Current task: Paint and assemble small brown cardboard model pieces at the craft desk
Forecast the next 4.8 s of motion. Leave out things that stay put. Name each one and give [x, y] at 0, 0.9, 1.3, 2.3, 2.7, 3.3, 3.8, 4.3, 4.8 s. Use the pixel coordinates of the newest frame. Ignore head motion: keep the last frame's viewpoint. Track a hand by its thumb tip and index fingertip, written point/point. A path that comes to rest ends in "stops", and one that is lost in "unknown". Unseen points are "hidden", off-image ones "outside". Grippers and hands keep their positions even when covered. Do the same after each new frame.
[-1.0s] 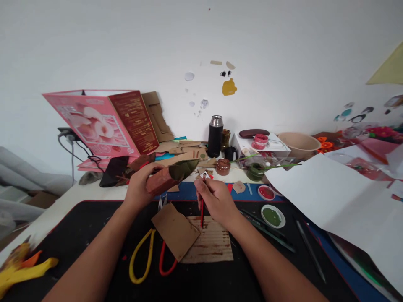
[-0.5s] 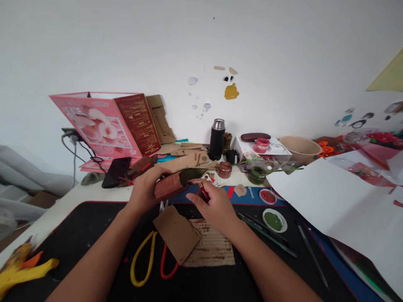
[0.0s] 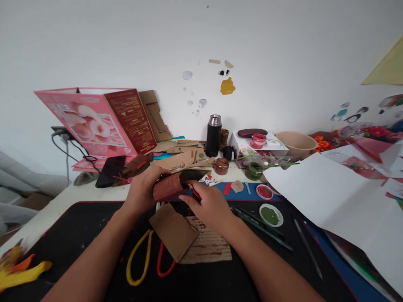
brown and green cardboard boat model: [173, 185] [175, 186] [175, 187] [187, 180] [187, 177] [177, 176] [175, 181] [179, 187] [178, 190]
red pencil: [195, 193] [195, 194] [194, 194] [203, 185] [204, 185] [201, 187] [211, 177] [200, 190] [203, 190]
left hand: [170, 186]/[171, 176] [171, 187]/[172, 179] [170, 190]/[174, 186] [157, 164]/[157, 166] [177, 188]/[175, 180] [170, 184]/[169, 186] [167, 185]/[170, 185] [170, 189]/[169, 194] [164, 192]/[165, 197]
right hand: [180, 196]/[183, 184] [181, 197]/[185, 186] [187, 197]/[188, 194] [192, 187]/[193, 191] [192, 185]/[197, 191] [191, 187]/[191, 187] [199, 174]/[203, 180] [191, 194]/[201, 192] [191, 193]/[202, 195]

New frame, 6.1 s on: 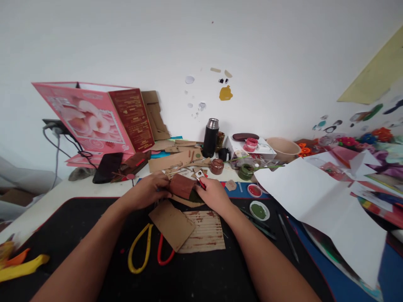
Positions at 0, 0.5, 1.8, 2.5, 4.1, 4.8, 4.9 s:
brown and green cardboard boat model: [183, 188] [180, 189] [183, 181] [184, 183] [180, 176] stops
red pencil: [201, 184] [200, 186] [202, 181] [199, 187] [200, 197] [206, 192] [205, 196]
left hand: [172, 192]/[173, 195] [171, 194]/[173, 195] [178, 189]/[179, 187] [178, 194]/[175, 194] [177, 185]/[176, 187] stops
right hand: [195, 185]/[199, 191] [195, 187]/[198, 193] [194, 182]/[197, 185] [191, 188]/[199, 197] [200, 172]/[195, 189] [185, 186]/[184, 191] [185, 187]/[182, 190]

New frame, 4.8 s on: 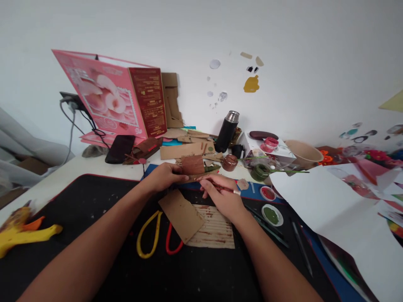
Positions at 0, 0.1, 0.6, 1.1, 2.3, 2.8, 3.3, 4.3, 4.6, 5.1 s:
brown and green cardboard boat model: [192, 168] [193, 168] [198, 173] [199, 174] [199, 174] [198, 175] [198, 174] [196, 172] stops
left hand: [190, 178]/[187, 180] [191, 179]/[188, 181] [193, 185]/[192, 187] [194, 185]/[192, 186] [193, 185]/[192, 187] [193, 185]/[190, 187] [193, 184]/[189, 187] [192, 183]/[189, 185] stops
right hand: [202, 179]/[198, 184] [201, 180]/[196, 183] [202, 180]/[200, 182] [204, 178]/[201, 179] [204, 177]/[201, 181] [205, 175]/[203, 182] [208, 173]/[206, 179] [210, 172]/[209, 179] stops

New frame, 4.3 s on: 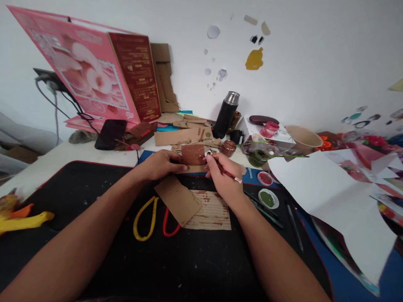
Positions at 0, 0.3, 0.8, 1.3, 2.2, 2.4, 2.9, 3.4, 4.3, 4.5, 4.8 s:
red pencil: [224, 171] [224, 171] [223, 171] [223, 171] [217, 177] [216, 177] [215, 177] [218, 174] stops
right hand: [207, 157]/[206, 164] [206, 156]/[206, 166] [206, 157]/[205, 167] [206, 158]/[205, 168] [197, 164]/[197, 171] [197, 165]/[197, 172] [196, 165]/[196, 173] [201, 162]/[199, 169] [204, 159]/[203, 168] stops

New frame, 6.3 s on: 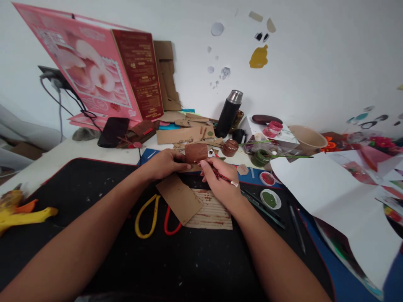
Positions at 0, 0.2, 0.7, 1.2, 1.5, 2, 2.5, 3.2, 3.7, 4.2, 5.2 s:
brown and green cardboard boat model: [195, 155] [195, 156] [196, 157] [197, 158] [197, 158] [197, 157] [194, 155] [194, 152] [192, 146] [189, 140] [198, 149]
red pencil: [219, 174] [219, 174] [217, 174] [215, 174] [216, 173] [216, 174] [228, 169] [228, 168] [235, 167] [244, 161] [236, 161]
left hand: [192, 167]/[191, 168] [192, 167]/[192, 167] [193, 169]/[193, 168] [192, 169]/[193, 169] [192, 169]/[191, 170] [193, 168]/[189, 170] [192, 166]/[189, 167] [193, 164]/[191, 164] [191, 157]/[188, 158] [191, 151]/[186, 153] [193, 160]/[197, 156]
right hand: [201, 162]/[199, 169] [201, 161]/[199, 166] [199, 162]/[197, 164] [198, 163]/[196, 165] [198, 163]/[197, 167] [198, 164]/[198, 172] [211, 153]/[207, 161] [212, 153]/[207, 160] [220, 148]/[213, 156] [233, 142]/[225, 148] [229, 142]/[225, 152]

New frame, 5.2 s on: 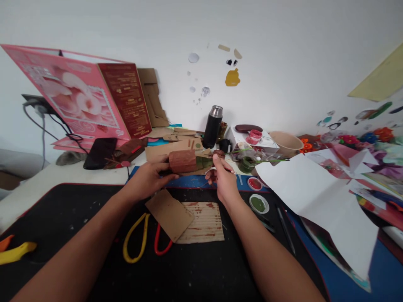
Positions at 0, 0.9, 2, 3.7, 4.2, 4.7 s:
brown and green cardboard boat model: [184, 163] [181, 157] [168, 157] hidden hidden [164, 168]
red pencil: [222, 170] [217, 170] [208, 175] [197, 188] [195, 190] [199, 182]
left hand: [180, 175]/[184, 169] [173, 165]/[167, 146] [153, 149]/[153, 143] unknown
right hand: [213, 154]/[211, 163] [209, 155]/[209, 165] [192, 166]/[189, 169] [184, 181]/[174, 176] [180, 184]/[174, 182] [187, 178]/[185, 181]

